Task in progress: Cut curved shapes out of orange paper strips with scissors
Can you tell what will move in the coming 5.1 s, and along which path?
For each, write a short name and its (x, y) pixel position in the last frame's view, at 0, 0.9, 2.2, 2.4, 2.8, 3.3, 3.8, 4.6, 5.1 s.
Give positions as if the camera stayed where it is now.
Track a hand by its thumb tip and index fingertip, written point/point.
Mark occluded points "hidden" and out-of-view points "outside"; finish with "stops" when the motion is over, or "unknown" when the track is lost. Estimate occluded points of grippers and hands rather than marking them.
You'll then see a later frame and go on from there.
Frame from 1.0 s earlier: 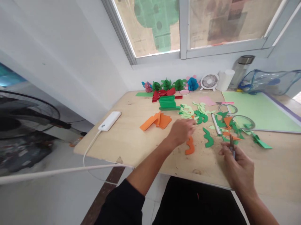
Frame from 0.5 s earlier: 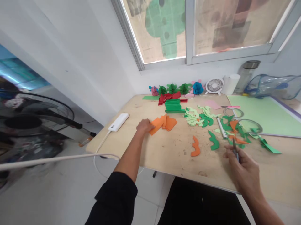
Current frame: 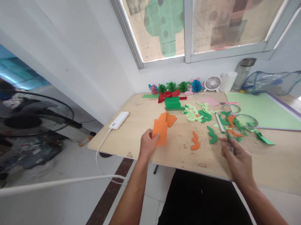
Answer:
folded orange paper strip: (160, 133) (198, 151) (195, 157) (194, 160) (193, 162) (197, 168) (195, 161) (181, 156) (180, 155)
blue thread snips: (230, 141) (207, 146) (200, 141) (201, 142) (214, 136) (217, 137) stops
left hand: (158, 136)/(157, 137) (196, 151)/(193, 155) (194, 150)/(195, 156) (193, 152)/(194, 159) (193, 153)/(191, 161) (199, 157)/(198, 167) (190, 170)/(191, 182) (172, 170)/(171, 171) (176, 167)/(182, 166)
right hand: (221, 143)/(219, 141) (201, 146)/(199, 148) (193, 144)/(195, 149) (195, 143)/(197, 148) (212, 136)/(212, 132) (194, 154)/(196, 159) (194, 145)/(200, 153) (196, 148)/(194, 145) (199, 155)/(199, 155)

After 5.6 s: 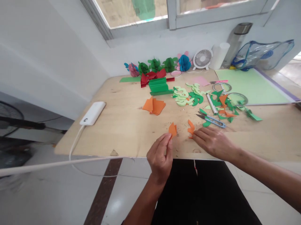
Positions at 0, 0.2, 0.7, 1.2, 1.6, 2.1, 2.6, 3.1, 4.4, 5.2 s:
folded orange paper strip: (173, 130) (178, 130) (180, 130) (180, 129) (176, 127) (185, 132) stops
orange wavy paper cutout: (191, 128) (191, 129) (191, 130) (192, 130) (192, 128) (195, 128) (188, 134) (186, 130) (183, 132) (183, 133)
left hand: (169, 141)/(172, 135) (177, 142)/(181, 136) (180, 143)/(183, 139) (180, 141)/(182, 137) (173, 138)/(176, 135) (188, 146)/(190, 141) (184, 148)/(185, 144) (182, 148)/(184, 144) stops
right hand: (196, 139)/(194, 140) (197, 138)/(196, 141) (199, 137)/(196, 139) (202, 132)/(201, 134) (192, 134)/(194, 137) (202, 131)/(199, 133) (196, 143)/(191, 143) (196, 133)/(190, 134) (191, 137)/(187, 139) (191, 137)/(188, 139)

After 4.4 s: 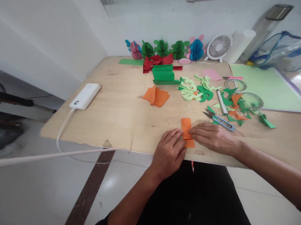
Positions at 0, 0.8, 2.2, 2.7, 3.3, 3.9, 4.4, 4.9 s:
left hand: (184, 148)/(187, 145) (183, 150)/(186, 146) (182, 142)/(186, 136) (183, 143)/(186, 139) (182, 143)/(186, 139) (180, 142)/(184, 140) (179, 143)/(183, 143) (179, 145)/(182, 143)
right hand: (196, 138)/(191, 139) (196, 138)/(191, 140) (191, 136)/(184, 129) stops

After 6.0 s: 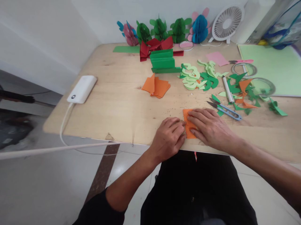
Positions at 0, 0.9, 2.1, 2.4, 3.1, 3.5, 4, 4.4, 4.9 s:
right hand: (192, 128)/(187, 120) (190, 126)/(185, 117) (188, 122)/(184, 116) (188, 119)/(184, 115) (193, 130)/(189, 123) stops

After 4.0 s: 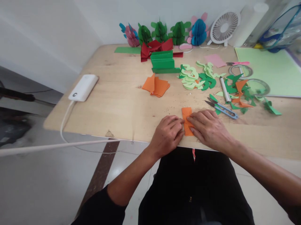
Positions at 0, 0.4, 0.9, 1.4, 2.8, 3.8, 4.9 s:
left hand: (184, 132)/(183, 133) (183, 132)/(183, 134) (182, 132)/(183, 133) (183, 132)/(185, 133) (181, 127)/(183, 129) (184, 110)/(186, 111) (187, 116)/(185, 117)

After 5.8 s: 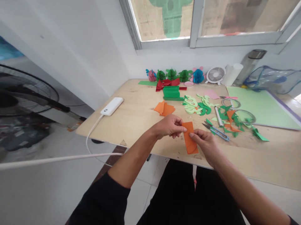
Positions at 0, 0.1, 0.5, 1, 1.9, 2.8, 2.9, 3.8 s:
folded orange paper strip: (190, 137) (190, 138) (190, 142) (190, 145) (189, 145) (194, 139) stops
orange wavy paper cutout: (190, 139) (190, 140) (191, 143) (190, 146) (189, 146) (194, 139) stops
left hand: (187, 131)/(182, 132) (188, 132)/(182, 132) (186, 130)/(187, 132) (186, 132)/(186, 135) (184, 132)/(185, 137) (188, 137)/(189, 138) (190, 145)/(188, 142) (191, 153)/(189, 150)
right hand: (189, 133)/(190, 140) (189, 134)/(190, 141) (189, 138)/(189, 144) (189, 141)/(189, 148) (187, 141)/(186, 147) (193, 135)/(194, 141) (195, 134)/(196, 138) (194, 134)/(195, 138)

